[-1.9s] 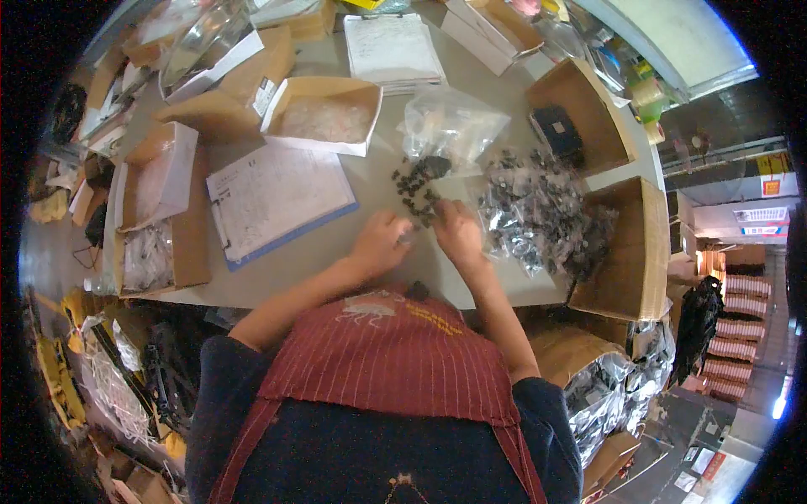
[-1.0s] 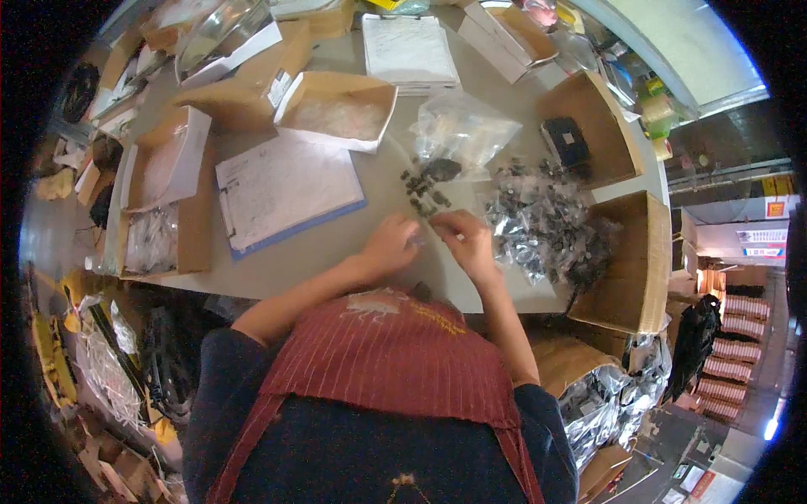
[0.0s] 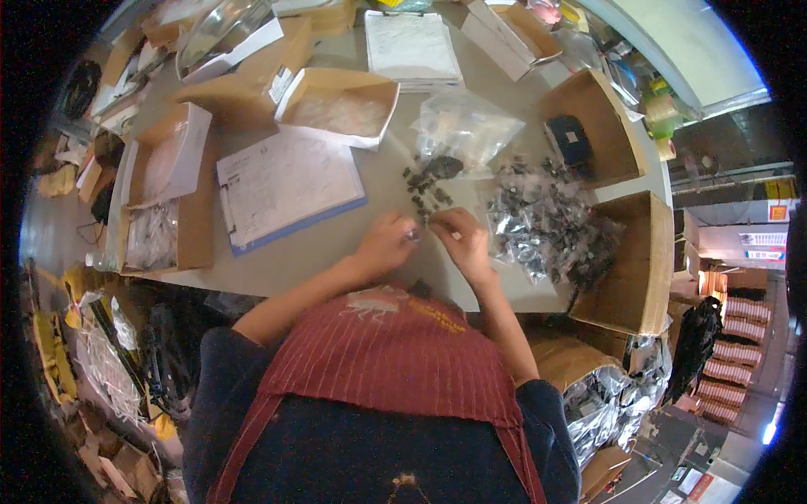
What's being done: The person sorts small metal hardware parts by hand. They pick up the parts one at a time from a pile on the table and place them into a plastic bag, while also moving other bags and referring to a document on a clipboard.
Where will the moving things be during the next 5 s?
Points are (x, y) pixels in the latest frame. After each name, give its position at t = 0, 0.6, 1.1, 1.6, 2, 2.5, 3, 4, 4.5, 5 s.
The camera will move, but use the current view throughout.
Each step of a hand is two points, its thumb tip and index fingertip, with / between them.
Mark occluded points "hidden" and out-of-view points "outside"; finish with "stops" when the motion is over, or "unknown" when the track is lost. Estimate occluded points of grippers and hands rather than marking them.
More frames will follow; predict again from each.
small clear plastic bag: (412, 234) (393, 235) (402, 235) (405, 228) (414, 221) (489, 199) hidden hidden hidden hidden
small clear plastic bag: hidden hidden hidden hidden hidden hidden hidden (393, 203) (415, 229) (406, 234)
left hand: (412, 245)/(413, 233) (399, 244)/(398, 227) (403, 246)/(409, 228) (398, 225)/(398, 222) (410, 209)/(409, 207) (359, 116)/(351, 112) (340, 113)/(356, 95) (394, 197)/(384, 197) (423, 235)/(420, 218) (408, 246)/(412, 230)
right hand: (440, 228)/(438, 215) (432, 231)/(429, 218) (425, 235)/(411, 223) (415, 228)/(415, 219) (421, 223)/(424, 218) (493, 194)/(492, 191) (454, 226)/(451, 206) (439, 237)/(440, 227) (440, 231)/(432, 220) (446, 209)/(435, 199)

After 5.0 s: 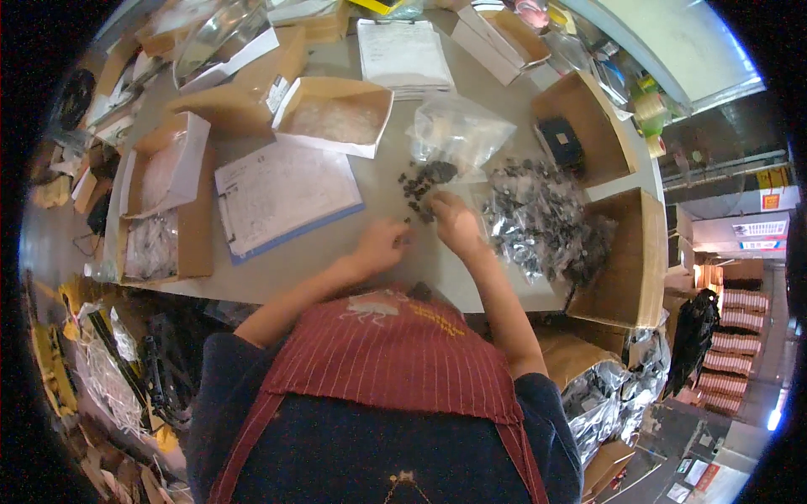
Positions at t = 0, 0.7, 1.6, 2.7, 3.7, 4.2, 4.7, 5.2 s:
small clear plastic bag: (403, 238) (408, 235) (406, 234) (407, 236) (410, 233) (516, 204) hidden hidden
small clear plastic bag: hidden hidden hidden hidden hidden hidden (363, 107) (372, 182)
left hand: (406, 250)/(410, 235) (415, 245)/(414, 235) (413, 245)/(413, 232) (411, 245)/(411, 231) (405, 229)/(405, 226) (383, 106)/(369, 100) (357, 107)/(359, 106) (373, 168)/(367, 165)
right hand: (442, 213)/(431, 203) (460, 224)/(460, 216) (450, 220)/(443, 206) (434, 231)/(434, 222) (420, 233)/(419, 225) (525, 198)/(523, 199) (427, 226)/(417, 207) (432, 232)/(428, 219)

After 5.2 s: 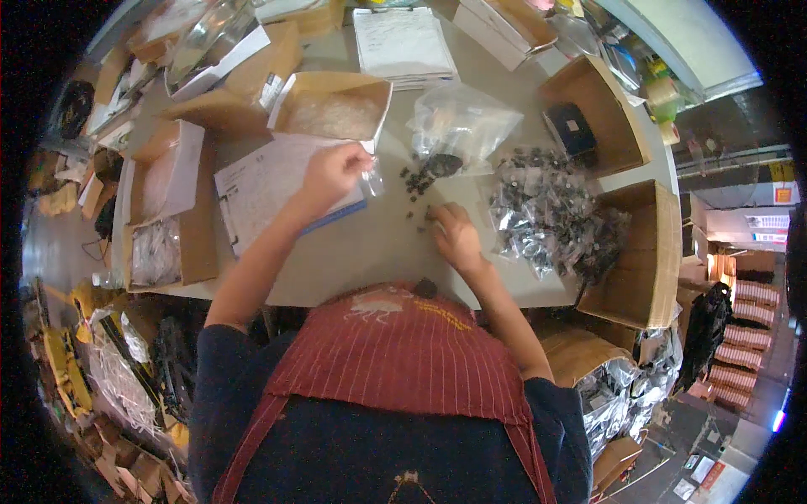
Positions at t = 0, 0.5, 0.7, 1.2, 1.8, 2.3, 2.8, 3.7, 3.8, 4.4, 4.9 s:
small clear plastic bag: (372, 179) (400, 231) (409, 232) (399, 230) (393, 227) (391, 226) (392, 225) (393, 226) (393, 226) (396, 223) (402, 226)
left hand: (372, 165)/(366, 162) (404, 234)/(393, 228) (411, 238)/(404, 222) (401, 238)/(399, 225) (395, 237)/(397, 217) (397, 236)/(400, 217) (395, 234)/(399, 214) (397, 236)/(399, 217) (399, 235)/(399, 217) (401, 235)/(401, 213) (397, 224)/(397, 219)
right hand: (438, 227)/(433, 214) (443, 230)/(440, 220) (430, 231)/(424, 225) (436, 228)/(434, 216) (419, 220)/(413, 210) (435, 212)/(430, 197) (434, 199)/(431, 186) (427, 201)/(423, 190) (426, 201)/(421, 190) (421, 224)/(410, 213) (415, 221)/(417, 213)

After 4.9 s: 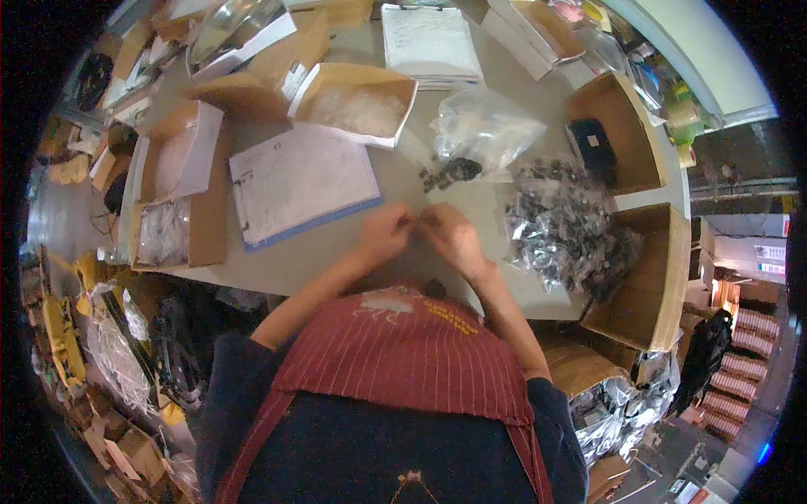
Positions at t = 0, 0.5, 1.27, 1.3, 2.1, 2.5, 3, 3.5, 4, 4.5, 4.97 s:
small clear plastic bag: (416, 227) (432, 219) (448, 208) (447, 207) (515, 213) hidden hidden hidden hidden hidden hidden
small clear plastic bag: hidden hidden hidden hidden hidden (384, 95) (383, 222) (387, 223) (393, 223) (415, 235) (422, 237)
left hand: (412, 225)/(412, 219) (424, 210)/(430, 204) (446, 195)/(449, 192) (444, 194)/(447, 190) (382, 101)/(375, 93) (379, 93)/(388, 108) (384, 211)/(387, 212) (388, 218)/(390, 211) (399, 223)/(392, 224) (421, 236)/(409, 233) (429, 240)/(414, 234)
right hand: (430, 223)/(433, 216) (441, 223)/(442, 217) (456, 210)/(460, 203) (456, 209)/(461, 204) (530, 208)/(530, 209) (457, 188)/(458, 179) (400, 212)/(403, 201) (410, 239)/(430, 197) (476, 231)/(477, 207) (464, 225)/(461, 214) (471, 238)/(469, 224)

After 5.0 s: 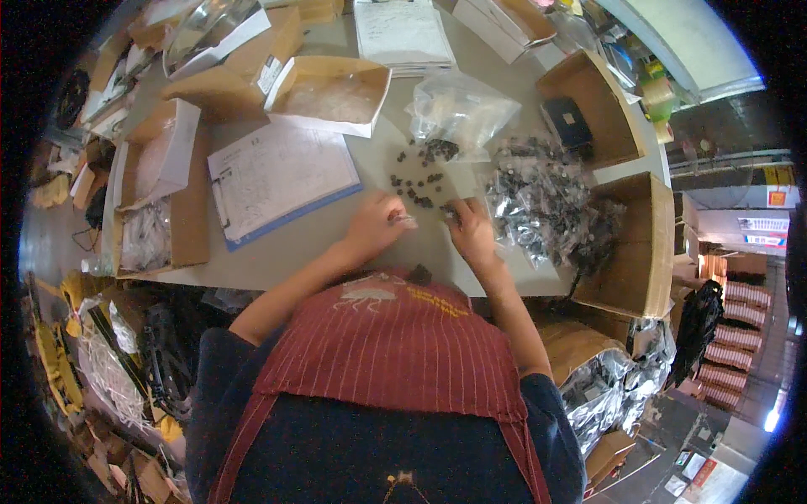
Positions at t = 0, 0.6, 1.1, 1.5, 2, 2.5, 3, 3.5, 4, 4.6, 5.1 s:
left hand: (412, 223)/(396, 218) (416, 230)/(414, 213) (414, 233)/(413, 218) (415, 237)/(412, 217) (415, 239)/(413, 220) (413, 237)/(410, 220) (413, 239)/(411, 223) (407, 238)/(411, 221) (409, 228)/(411, 214) (407, 228)/(407, 215) (400, 219)/(403, 211)
right hand: (454, 220)/(451, 206) (446, 215)/(443, 200) (441, 208)/(442, 198) (437, 219)/(435, 207) (435, 209)/(434, 194) (429, 223)/(424, 209) (430, 194)/(429, 184) (433, 231)/(420, 216) (432, 231)/(425, 218) (433, 229)/(430, 218) (419, 225)/(418, 218)

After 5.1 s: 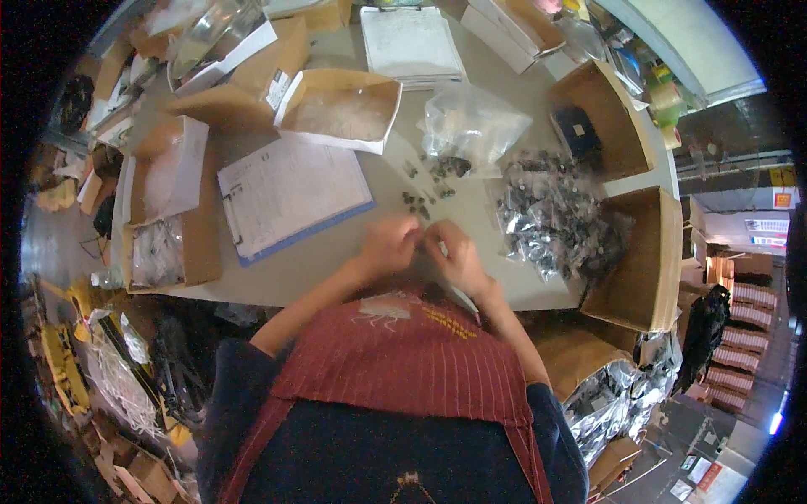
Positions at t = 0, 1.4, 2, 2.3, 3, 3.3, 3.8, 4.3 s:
left hand: (412, 236)/(415, 228) (396, 233)/(398, 215) (404, 231)/(396, 231) (416, 241)/(403, 237) (416, 242)/(414, 227) (415, 243)/(414, 223) (416, 246)/(417, 226) (417, 246)/(415, 230)
right hand: (432, 242)/(430, 235) (435, 219)/(432, 209) (466, 222)/(463, 214) (457, 232)/(455, 221) (460, 206)/(450, 191) (449, 197)/(443, 180) (440, 215)/(435, 205) (436, 217)/(437, 205)

